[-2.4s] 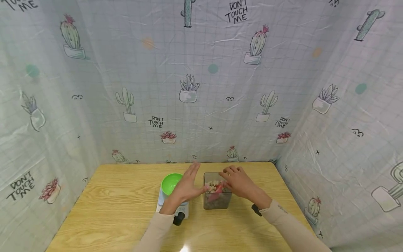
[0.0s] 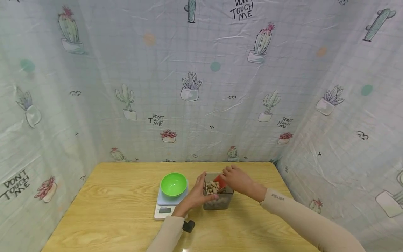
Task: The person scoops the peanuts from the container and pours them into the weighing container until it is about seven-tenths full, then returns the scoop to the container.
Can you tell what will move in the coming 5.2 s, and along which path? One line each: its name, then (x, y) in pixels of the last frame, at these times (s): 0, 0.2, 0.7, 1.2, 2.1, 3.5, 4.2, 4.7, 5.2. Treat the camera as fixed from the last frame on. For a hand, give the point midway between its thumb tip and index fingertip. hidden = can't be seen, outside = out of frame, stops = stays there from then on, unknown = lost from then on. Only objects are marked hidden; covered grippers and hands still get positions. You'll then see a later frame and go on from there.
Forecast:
pink plastic scoop: (220, 183) (219, 185) (219, 186) (219, 186) (217, 187) (221, 179) (215, 171) (202, 171) (188, 175)
scoopful of peanuts: hidden hidden hidden hidden (212, 187) (217, 178) (212, 171) (200, 171) (186, 175)
left hand: (210, 184) (210, 184) (210, 183) (211, 184) (208, 183) (207, 180) (186, 171) (172, 176) (168, 184)
right hand: (225, 180) (224, 183) (224, 185) (224, 185) (221, 186) (228, 179) (222, 172) (209, 171) (195, 175)

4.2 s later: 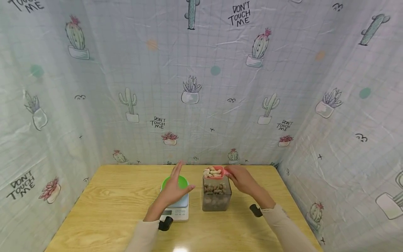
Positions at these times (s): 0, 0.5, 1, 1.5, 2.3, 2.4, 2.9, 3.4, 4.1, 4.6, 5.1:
pink plastic scoop: (215, 173) (202, 172) (189, 177) (185, 180) (184, 179) (185, 178) (190, 175) (204, 171) (221, 174) (223, 178) (222, 182)
scoopful of peanuts: (212, 173) (200, 172) (186, 177) (182, 181) (175, 190) stops
left hand: (187, 173) (173, 177) (169, 186) stops
right hand: (222, 173) (210, 173) (196, 176) (192, 180) (188, 174) (190, 173) (198, 175) (211, 173) (229, 178) (231, 179) (231, 183)

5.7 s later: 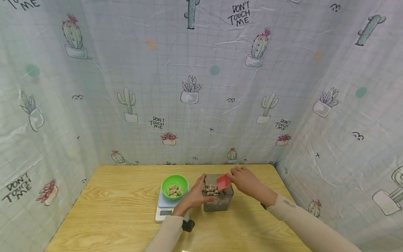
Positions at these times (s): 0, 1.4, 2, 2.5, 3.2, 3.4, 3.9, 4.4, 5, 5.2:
pink plastic scoop: (224, 182) (216, 186) (220, 185) (222, 180) (220, 170) (216, 169) (204, 171) (190, 177) (184, 182) (185, 182)
scoopful of peanuts: hidden (213, 187) (217, 185) (220, 180) (217, 170) (213, 169) (202, 171) (187, 178) (182, 183) (182, 184)
left hand: (209, 186) (209, 186) (209, 186) (209, 186) (201, 175) (195, 175) (177, 178) (170, 185) (168, 188) (168, 188)
right hand: (230, 179) (221, 185) (228, 185) (230, 181) (227, 171) (224, 171) (212, 172) (198, 177) (191, 181) (191, 181)

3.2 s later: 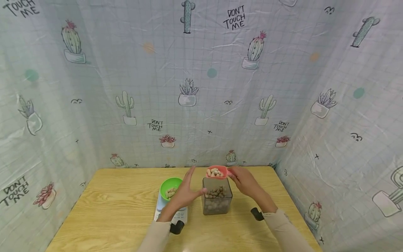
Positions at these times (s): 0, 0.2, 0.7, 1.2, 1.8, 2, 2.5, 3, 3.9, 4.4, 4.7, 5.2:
pink plastic scoop: (218, 172) (214, 171) (202, 173) (188, 180) (182, 184) (183, 184) (182, 184) (185, 177) (207, 174) (218, 179) (221, 181) (222, 185)
scoopful of peanuts: (215, 172) (210, 171) (200, 174) (185, 180) (180, 186) (180, 186) (175, 190) hidden hidden hidden hidden hidden
left hand: (199, 177) (193, 177) (175, 180) (168, 188) (166, 191) (166, 191) unknown
right hand: (225, 173) (222, 173) (210, 174) (196, 180) (189, 184) (189, 183) (187, 181) (192, 176) (215, 176) (226, 182) (229, 183) (230, 183)

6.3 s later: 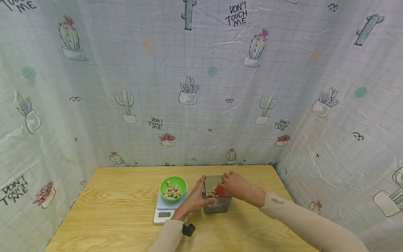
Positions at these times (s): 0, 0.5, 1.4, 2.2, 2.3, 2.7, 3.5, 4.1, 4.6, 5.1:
pink plastic scoop: (221, 190) (219, 191) (215, 191) (219, 187) (219, 187) (222, 184) (222, 176) (211, 171) (197, 172) (188, 176)
scoopful of peanuts: hidden hidden (211, 193) (214, 187) (214, 187) (219, 183) (217, 174) (207, 169) (195, 171) (186, 176)
left hand: (209, 187) (209, 187) (210, 187) (209, 187) (209, 187) (209, 187) (199, 177) (178, 174) (169, 183) (166, 189)
right hand: (224, 188) (223, 189) (218, 192) (225, 187) (226, 187) (230, 185) (230, 177) (218, 171) (205, 173) (195, 176)

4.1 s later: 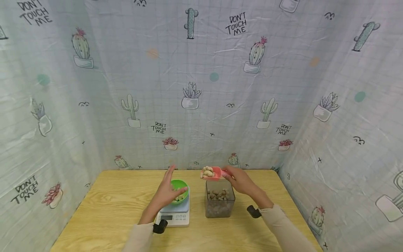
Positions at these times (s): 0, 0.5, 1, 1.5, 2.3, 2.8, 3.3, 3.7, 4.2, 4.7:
pink plastic scoop: (213, 174) (199, 175) (190, 179) (187, 184) (187, 176) (192, 176) (203, 175) (212, 171) (222, 176) (225, 185)
scoopful of peanuts: (208, 172) (197, 174) (188, 179) (185, 185) (177, 191) hidden hidden hidden hidden hidden
left hand: (180, 176) (172, 185) (169, 192) (169, 192) (169, 193) (168, 192) (171, 180) (184, 178) (206, 185) (211, 189)
right hand: (220, 174) (206, 176) (197, 179) (192, 182) (192, 175) (199, 175) (211, 176) (221, 173) (230, 180) (234, 186)

